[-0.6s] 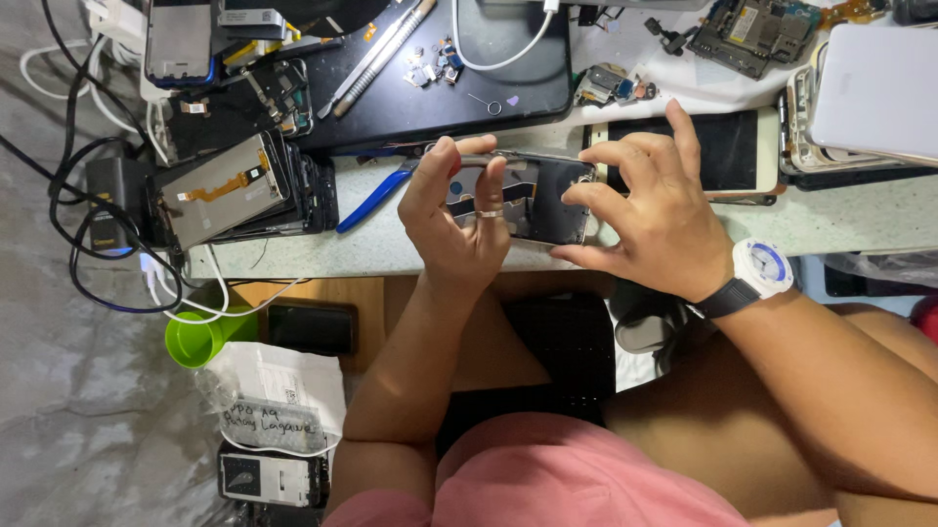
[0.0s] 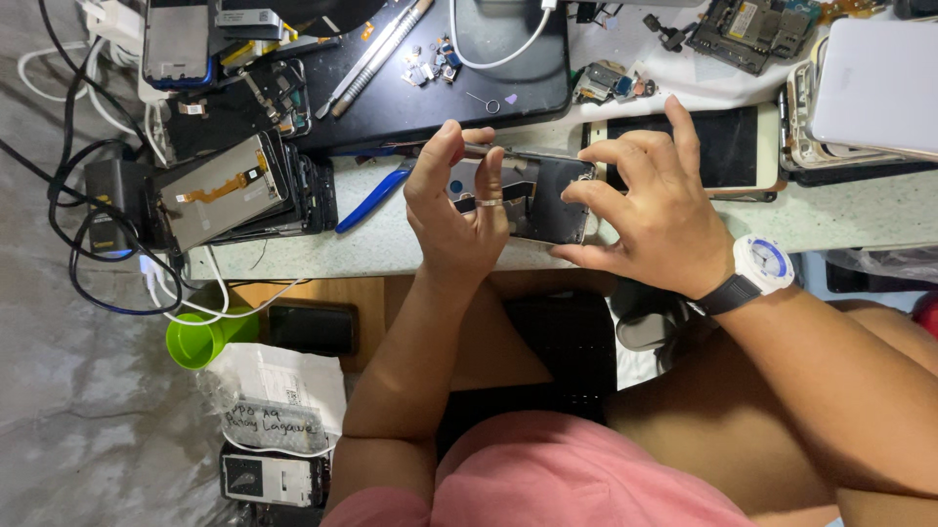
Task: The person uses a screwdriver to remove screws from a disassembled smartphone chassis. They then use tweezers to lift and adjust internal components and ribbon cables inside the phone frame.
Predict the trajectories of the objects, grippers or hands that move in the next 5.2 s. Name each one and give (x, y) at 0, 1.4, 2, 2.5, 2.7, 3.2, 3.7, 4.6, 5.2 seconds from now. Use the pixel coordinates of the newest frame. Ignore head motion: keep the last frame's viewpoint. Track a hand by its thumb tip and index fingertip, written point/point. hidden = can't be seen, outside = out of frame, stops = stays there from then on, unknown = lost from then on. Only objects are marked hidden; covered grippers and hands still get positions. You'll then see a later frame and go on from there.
silver precision screwdriver with red cap: (473, 151) (495, 153) (491, 119) (494, 123) (496, 134) (496, 131) (496, 128) (495, 135) (474, 130)
left hand: (498, 154)/(450, 132) (518, 122)/(510, 74) (496, 131)/(484, 83) (513, 134)/(487, 83) (518, 141)/(488, 94) (507, 139)/(485, 90) (508, 143)/(485, 92) (513, 142)/(487, 97) (494, 138)/(420, 99)
right hand: (563, 251)/(576, 199) (556, 251)/(568, 195) (559, 250)/(568, 195) (559, 252)/(571, 197) (559, 251)/(571, 196) (558, 253)/(572, 198) (557, 254)/(569, 200) (555, 251)/(565, 190) (558, 235)/(569, 177)

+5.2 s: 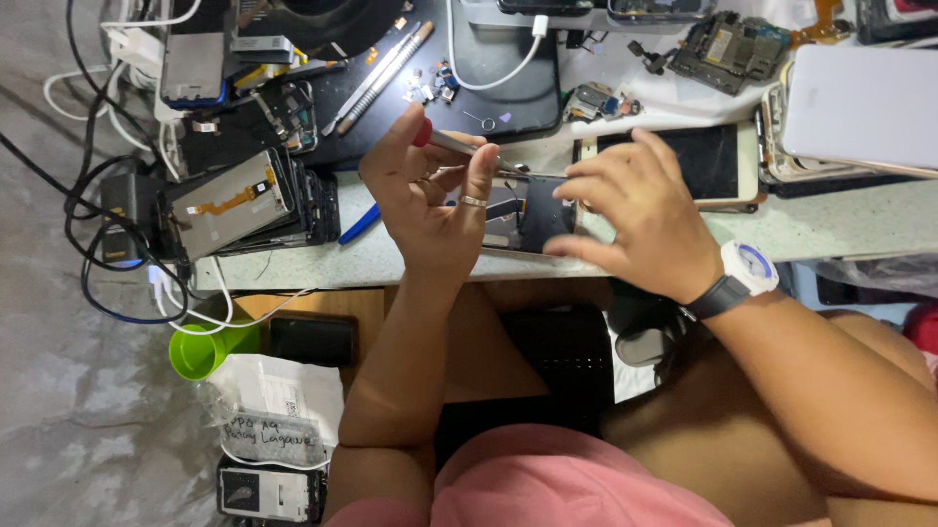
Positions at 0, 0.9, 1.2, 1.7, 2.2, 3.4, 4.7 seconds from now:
open smartphone chassis with ribbon cable: (507, 214) (507, 214) (503, 208) (557, 182) stops
silver precision screwdriver with red cap: (469, 149) (466, 166) (440, 217) (486, 218) (529, 212) (540, 212) (453, 216)
left hand: (489, 157)/(418, 120) (489, 175)/(412, 140) (457, 223)/(388, 194) (506, 228)/(444, 196) (544, 219)/(506, 196) (551, 216)/(520, 197) (470, 222)/(427, 193)
right hand: (551, 247)/(561, 192) (565, 219)/(564, 176) (557, 258)/(549, 168) (615, 229)/(627, 130) (613, 229)/(621, 133) stops

